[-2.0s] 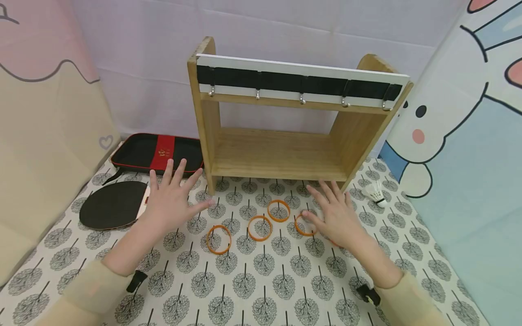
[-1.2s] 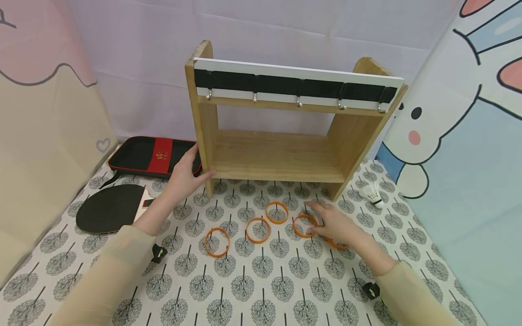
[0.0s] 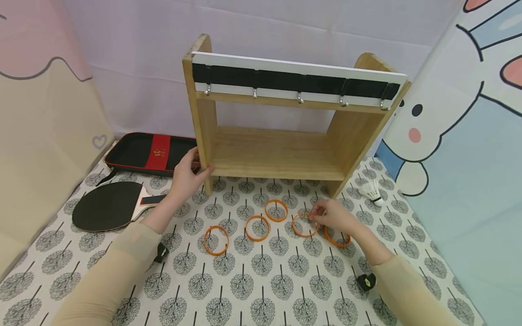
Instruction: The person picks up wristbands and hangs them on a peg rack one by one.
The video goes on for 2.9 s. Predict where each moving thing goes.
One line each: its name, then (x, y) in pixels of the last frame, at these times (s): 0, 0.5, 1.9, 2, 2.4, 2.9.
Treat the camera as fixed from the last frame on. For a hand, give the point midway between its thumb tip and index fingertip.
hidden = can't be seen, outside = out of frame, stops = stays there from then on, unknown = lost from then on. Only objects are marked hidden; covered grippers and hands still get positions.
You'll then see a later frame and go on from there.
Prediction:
orange wristband: (305, 225) (303, 218) (240, 156) (232, 147) (219, 119) (211, 102)
right hand: (310, 219) (308, 211) (256, 157) (247, 151) (234, 127) (226, 112)

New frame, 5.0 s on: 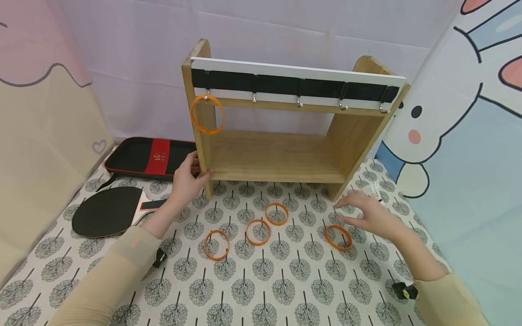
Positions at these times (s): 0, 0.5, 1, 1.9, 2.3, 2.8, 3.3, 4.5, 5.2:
orange wristband: (338, 237) (338, 237) (339, 237) (322, 224) (310, 211) (286, 184) (261, 142) (254, 115) (254, 115)
right hand: (336, 215) (335, 226) (334, 228) (323, 216) (314, 203) (299, 176) (280, 140) (269, 130) (268, 171)

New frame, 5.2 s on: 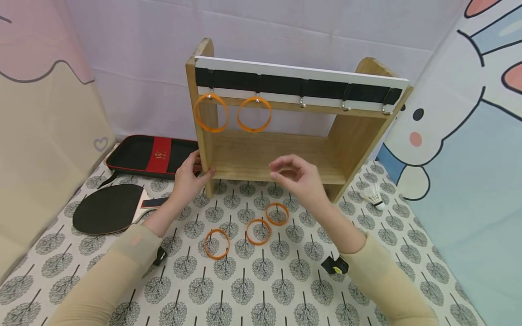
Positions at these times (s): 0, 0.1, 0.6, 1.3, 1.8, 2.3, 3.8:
orange wristband: (259, 232) (259, 232) (259, 232) (258, 232) (258, 233) (264, 232) (294, 170)
right hand: (270, 171) (266, 182) (260, 220) (258, 224) (260, 224) (264, 222) (301, 156)

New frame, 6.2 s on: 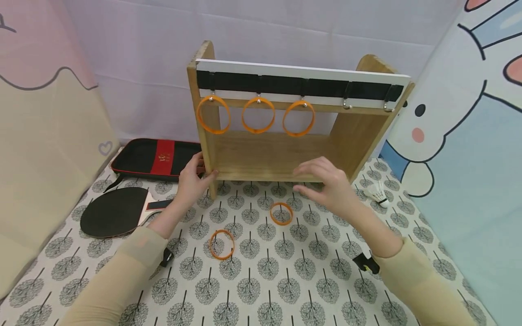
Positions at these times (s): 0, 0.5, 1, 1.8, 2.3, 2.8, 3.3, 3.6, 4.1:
orange wristband: (281, 214) (281, 214) (281, 214) (281, 214) (284, 212) (292, 212) (308, 202) (319, 195) (336, 164)
right hand: (293, 182) (289, 210) (288, 221) (288, 223) (290, 218) (295, 213) (312, 198) (323, 189) (343, 153)

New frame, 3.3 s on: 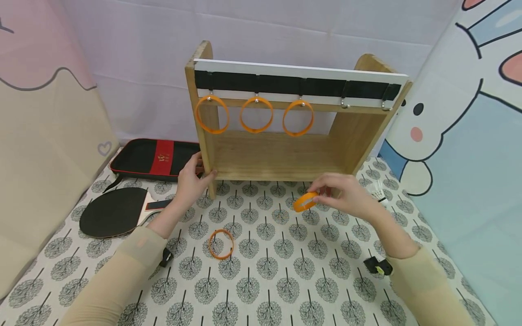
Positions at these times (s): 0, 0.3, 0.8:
orange wristband: (306, 201) (317, 194) (333, 163)
right hand: (311, 198) (321, 188) (341, 152)

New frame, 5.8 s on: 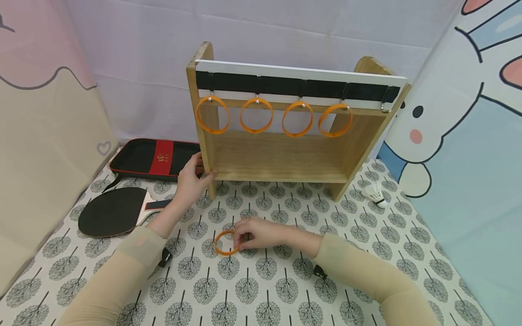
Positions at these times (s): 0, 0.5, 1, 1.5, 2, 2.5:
orange wristband: (226, 243) (238, 236) (252, 230) (275, 219) (304, 194) (342, 163)
right hand: (236, 249) (245, 240) (256, 231) (276, 215) (311, 188) (355, 153)

